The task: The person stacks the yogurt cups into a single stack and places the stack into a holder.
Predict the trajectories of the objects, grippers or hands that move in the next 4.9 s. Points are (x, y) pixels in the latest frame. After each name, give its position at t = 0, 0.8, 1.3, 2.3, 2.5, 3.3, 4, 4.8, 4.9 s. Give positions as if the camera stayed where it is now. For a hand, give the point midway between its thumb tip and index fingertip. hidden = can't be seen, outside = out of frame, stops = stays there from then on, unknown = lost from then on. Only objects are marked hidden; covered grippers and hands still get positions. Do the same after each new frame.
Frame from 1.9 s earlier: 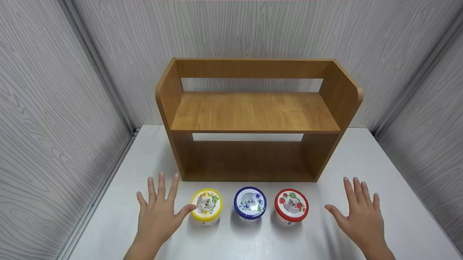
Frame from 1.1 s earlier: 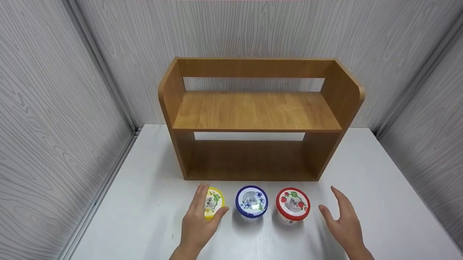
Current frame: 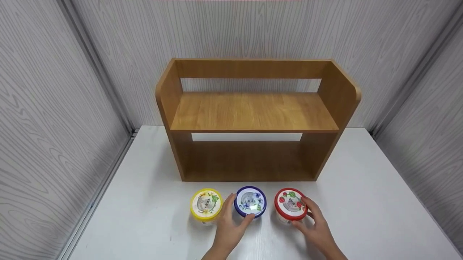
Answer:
yogurt cup with red lid: (290, 206) (291, 205) (291, 205) (292, 201) (291, 199) (281, 189) (267, 186) (253, 189) (253, 189)
right hand: (293, 204) (292, 204) (293, 205) (295, 201) (295, 199) (285, 190) (272, 186) (259, 189) (258, 190)

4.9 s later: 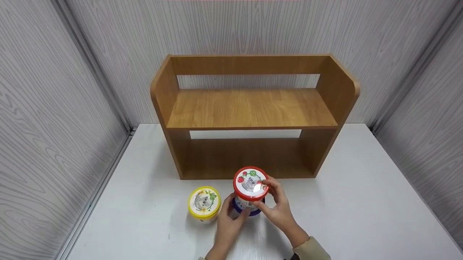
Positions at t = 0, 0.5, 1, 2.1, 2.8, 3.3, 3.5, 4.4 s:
left hand: (240, 195) (239, 195) (239, 194) (231, 200) (198, 196) (195, 199) (198, 200) (200, 200)
right hand: (256, 187) (257, 187) (258, 182) (256, 176) stops

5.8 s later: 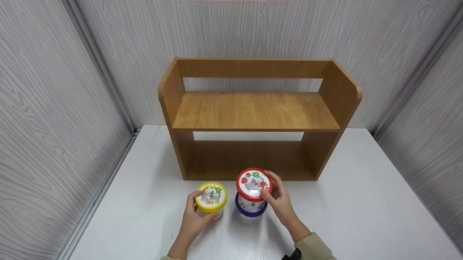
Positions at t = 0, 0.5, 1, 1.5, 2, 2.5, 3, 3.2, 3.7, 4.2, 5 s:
yogurt cup with yellow lid: (211, 199) (207, 197) (204, 189) (203, 177) (210, 166) (223, 159) (240, 160) (247, 163) (254, 169) stops
left hand: (209, 196) (205, 193) (201, 186) (199, 176) (206, 163) (219, 157) (236, 158) (242, 161) (249, 165) (249, 166) (235, 168)

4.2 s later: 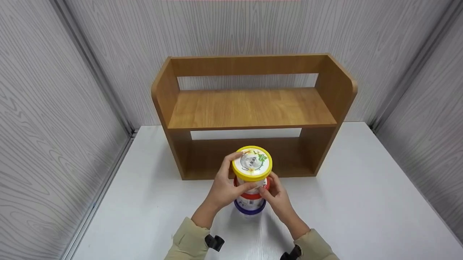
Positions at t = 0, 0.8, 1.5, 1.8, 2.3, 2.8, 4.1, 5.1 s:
yogurt cup with yellow lid: (252, 168) (252, 168) (252, 168) (252, 168) (252, 168) (250, 168) (253, 154) (259, 137)
yogurt cup with blue lid: (250, 209) (250, 209) (250, 209) (250, 209) (250, 208) (250, 208) (251, 200) (255, 189)
yogurt cup with red lid: (251, 195) (251, 195) (251, 195) (251, 195) (251, 195) (250, 194) (252, 184) (256, 170)
left hand: (246, 164) (232, 167) (230, 187) (233, 193) (238, 196) (238, 196) (238, 186) (241, 176)
right hand: (258, 174) (264, 176) (262, 190) (260, 194) (258, 196) (257, 196) (260, 187) (264, 177)

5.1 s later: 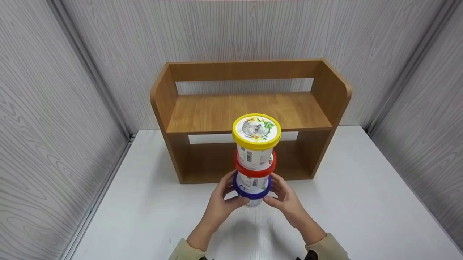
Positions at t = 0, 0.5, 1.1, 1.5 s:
yogurt cup with yellow lid: (256, 140) (261, 134) (260, 125) (261, 117)
yogurt cup with blue lid: (252, 192) (255, 186) (255, 181) (256, 175)
yogurt cup with red lid: (254, 173) (258, 167) (257, 159) (258, 153)
left hand: (239, 179) (241, 174) (241, 168) (241, 163)
right hand: (261, 180) (264, 175) (265, 169) (267, 163)

